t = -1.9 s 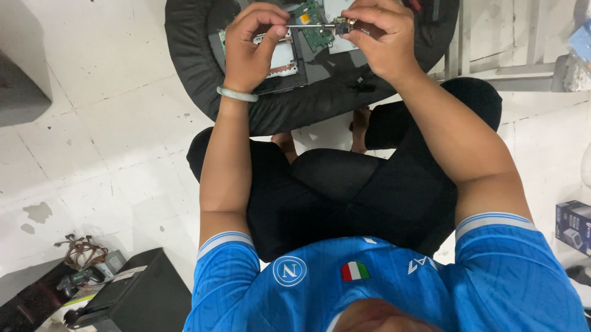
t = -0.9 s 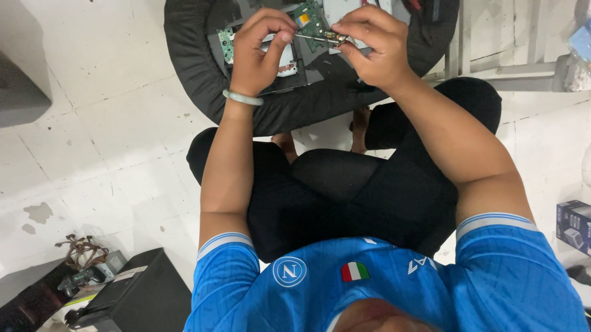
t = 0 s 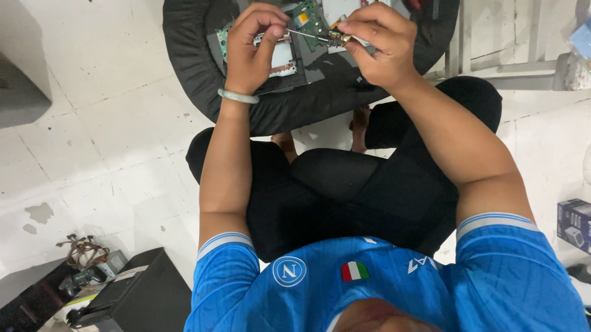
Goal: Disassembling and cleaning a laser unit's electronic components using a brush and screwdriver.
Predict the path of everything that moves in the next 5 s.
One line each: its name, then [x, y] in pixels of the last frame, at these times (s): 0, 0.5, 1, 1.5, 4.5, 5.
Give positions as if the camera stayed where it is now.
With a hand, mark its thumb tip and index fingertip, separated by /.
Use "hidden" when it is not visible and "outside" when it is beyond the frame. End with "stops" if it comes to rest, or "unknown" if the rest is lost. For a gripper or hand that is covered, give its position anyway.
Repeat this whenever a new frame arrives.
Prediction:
small black laser pickup unit: [338, 39] [333, 41] [320, 38] [310, 34] [288, 11] [298, 16]
thin metal guide rod: [307, 34] [319, 42] [333, 28] [324, 24] hidden outside
left hand: [280, 26]/[283, 27] [293, 33]/[297, 36] [305, 35]/[308, 26] [293, 30]/[300, 24] [269, 5]/outside [279, 6]/[289, 2]
right hand: [340, 35]/[341, 26] [333, 43]/[335, 30] [319, 47]/[324, 31] [340, 25]/[333, 24] unknown

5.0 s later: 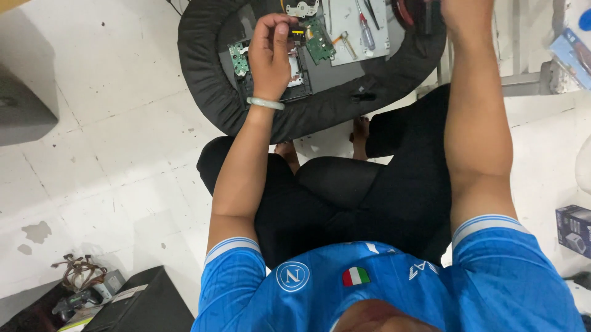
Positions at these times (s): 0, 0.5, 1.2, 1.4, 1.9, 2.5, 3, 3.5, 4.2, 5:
small black laser pickup unit: [296, 35] [304, 46] [312, 58] [311, 54] [313, 53] [315, 48] [318, 48] [320, 53] [331, 65] [330, 77]
small screwdriver with red-capped handle: [364, 26] [364, 26] [364, 26] [369, 15] outside [370, 5] [359, 24] [355, 41] [371, 58] [368, 60]
left hand: [280, 27]/[288, 23] [291, 33]/[298, 32] [296, 50]/[303, 42] [299, 53]/[300, 42] [300, 52]/[300, 40] [304, 49]/[303, 40] [307, 52]/[304, 43] [313, 59]/[308, 41] [322, 90]/[312, 61] [319, 87]/[311, 61]

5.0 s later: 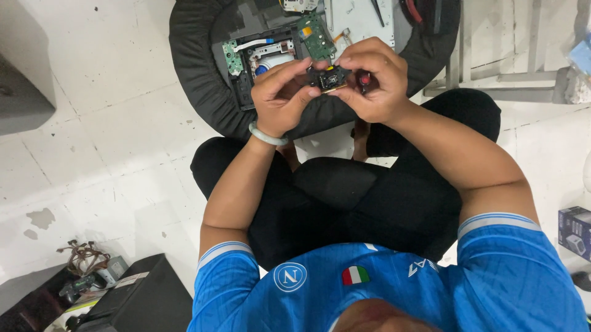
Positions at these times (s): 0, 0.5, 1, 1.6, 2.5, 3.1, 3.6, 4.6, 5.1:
small black laser pickup unit: [330, 79] [329, 79] [333, 76] [332, 78] [326, 80] [324, 83] [326, 97] hidden hidden
small screwdriver with red-capped handle: [365, 80] [364, 79] [367, 75] [366, 87] [366, 81] [363, 83] [363, 100] hidden hidden
left hand: [318, 89]/[309, 62] [320, 93]/[309, 61] [327, 94]/[311, 60] [324, 89]/[323, 78] [321, 96]/[299, 77] [326, 98]/[323, 74] [322, 111]/[330, 90] unknown
right hand: [330, 91]/[341, 64] [332, 93]/[342, 66] [335, 92]/[348, 64] [332, 83]/[348, 76] [331, 95]/[343, 67] [330, 98]/[339, 69] [331, 113]/[342, 85] unknown

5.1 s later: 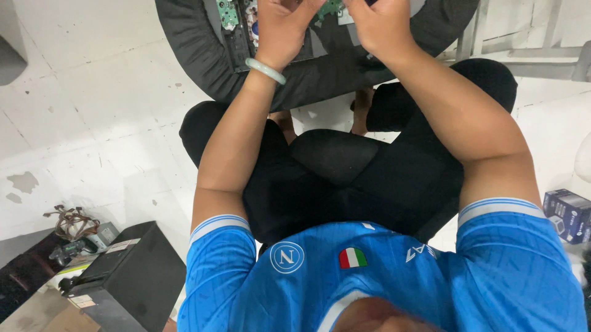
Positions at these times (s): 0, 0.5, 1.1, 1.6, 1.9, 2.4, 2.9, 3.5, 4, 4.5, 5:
small black laser pickup unit: hidden outside outside outside [331, 16] [321, 32] [326, 15] [328, 5] stops
small screwdriver with red-capped handle: hidden outside outside outside [369, 6] [360, 15] [359, 4] outside outside stops

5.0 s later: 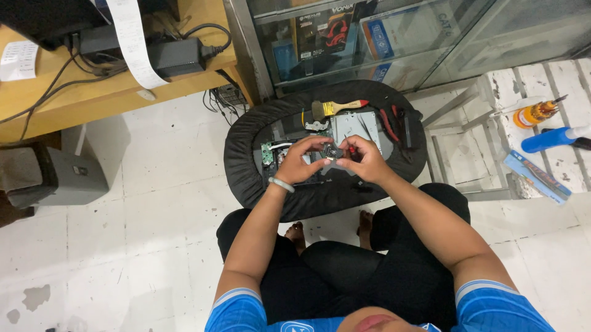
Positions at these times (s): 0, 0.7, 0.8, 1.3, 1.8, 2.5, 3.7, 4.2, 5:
left hand: [330, 160]/[331, 141] [329, 154]/[327, 140] [330, 153]/[328, 140] [332, 152]/[330, 136] [332, 150]/[329, 138] [334, 154]/[327, 135] [332, 160]/[325, 145] [330, 169]/[325, 155] [329, 167]/[326, 154]

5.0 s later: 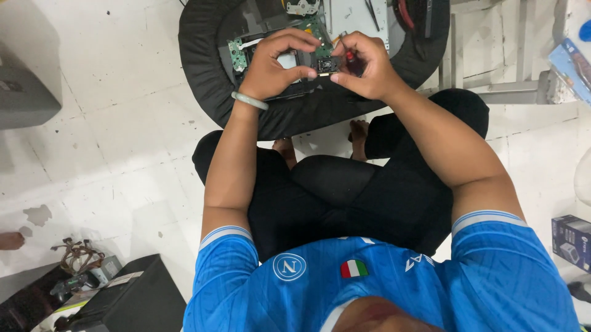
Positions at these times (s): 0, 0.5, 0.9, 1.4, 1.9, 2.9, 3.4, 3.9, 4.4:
left hand: [318, 73]/[314, 53] [316, 69]/[315, 50] [318, 70]/[314, 54] [317, 70]/[315, 53] [319, 81]/[309, 65] [317, 70]/[317, 49] [318, 72]/[317, 52] stops

